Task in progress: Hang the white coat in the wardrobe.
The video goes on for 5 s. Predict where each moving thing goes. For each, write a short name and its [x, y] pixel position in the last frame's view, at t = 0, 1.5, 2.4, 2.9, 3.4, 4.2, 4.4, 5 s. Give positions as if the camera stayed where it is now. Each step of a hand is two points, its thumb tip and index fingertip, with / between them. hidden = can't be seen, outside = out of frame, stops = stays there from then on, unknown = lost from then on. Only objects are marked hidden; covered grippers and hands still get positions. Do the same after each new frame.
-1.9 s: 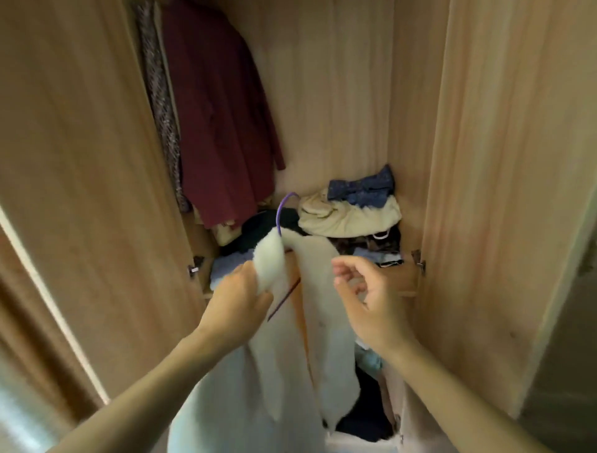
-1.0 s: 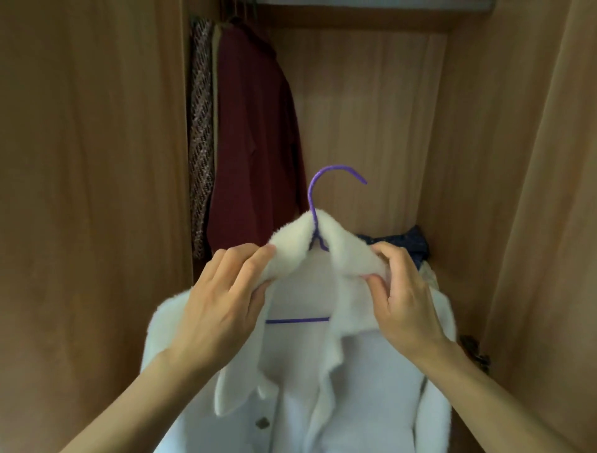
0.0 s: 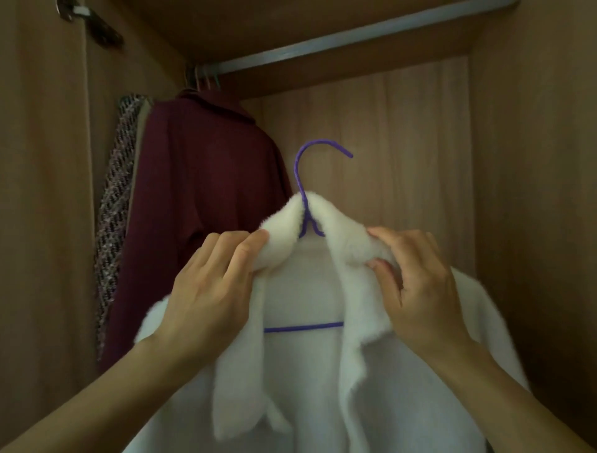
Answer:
white coat on purple hanger: [308, 383] [236, 195] [217, 195] [223, 213] [227, 223] [230, 228] [233, 228] [212, 228]
left hand: [243, 263]/[255, 231] [208, 127]/[216, 111] [205, 114]/[209, 103] [223, 177]/[220, 152] [215, 197]/[210, 174] [226, 254]/[212, 234] [239, 249]/[223, 229] [262, 248]/[256, 230]
right hand: [377, 257]/[376, 230] [270, 129]/[269, 118] [244, 136]/[249, 120] [247, 179]/[255, 158] [249, 218]/[255, 195] [269, 256]/[273, 234] [274, 258]/[279, 236] [295, 263]/[302, 235]

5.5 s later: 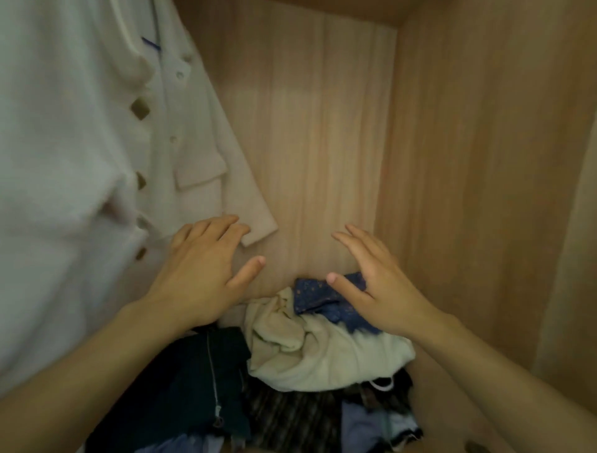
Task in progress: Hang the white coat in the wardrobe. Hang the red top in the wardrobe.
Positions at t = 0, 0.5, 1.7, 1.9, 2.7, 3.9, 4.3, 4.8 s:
left hand: [261, 258]/[248, 231] [476, 383]/[415, 332] unknown
right hand: [331, 273]/[335, 231] [551, 402]/[532, 321] unknown

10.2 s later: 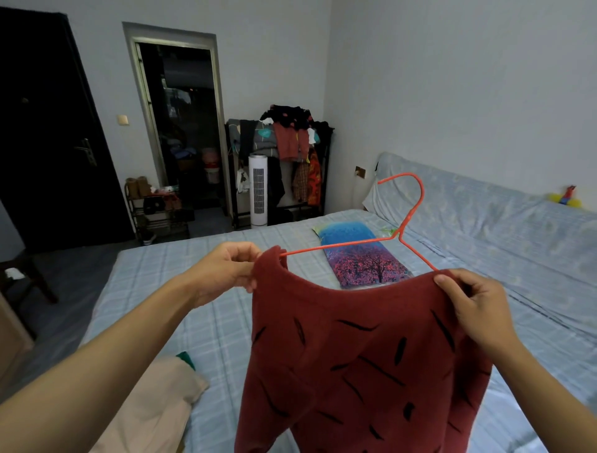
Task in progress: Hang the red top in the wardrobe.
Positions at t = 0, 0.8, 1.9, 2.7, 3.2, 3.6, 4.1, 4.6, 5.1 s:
red patterned top on orange hanger: [359, 374] [360, 369] [362, 371] [347, 362] [338, 342] [320, 348] [308, 353] [286, 337] [295, 334]
left hand: [267, 269]/[265, 270] [261, 254]/[260, 250] [260, 222]/[260, 219] [292, 280]/[300, 273] [274, 237]/[275, 236] [259, 237]/[260, 234] [257, 251]/[262, 246] [215, 249]/[220, 247] [220, 246]/[225, 245]
right hand: [436, 278]/[432, 280] [434, 281]/[429, 282] [430, 298]/[442, 316] [421, 277]/[424, 291] [404, 271]/[408, 277] [419, 290]/[409, 285] [380, 274]/[380, 274] [376, 257]/[375, 260] [393, 271]/[390, 272]

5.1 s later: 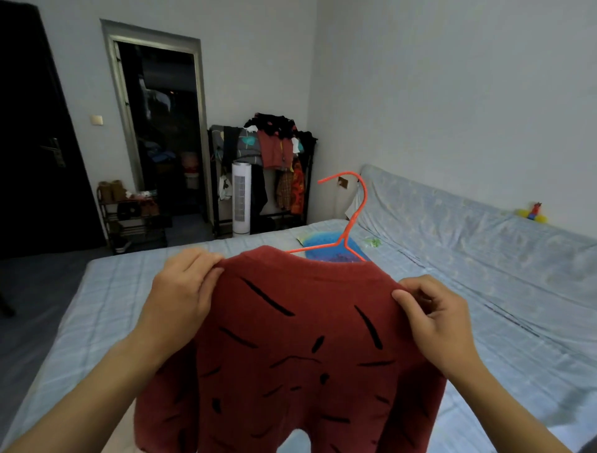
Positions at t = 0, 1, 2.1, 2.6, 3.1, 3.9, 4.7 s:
red patterned top on orange hanger: [298, 360] outside hidden hidden hidden hidden hidden
left hand: [220, 266]/[223, 264] outside unknown
right hand: [394, 290]/[393, 292] [231, 347]/[231, 352] unknown

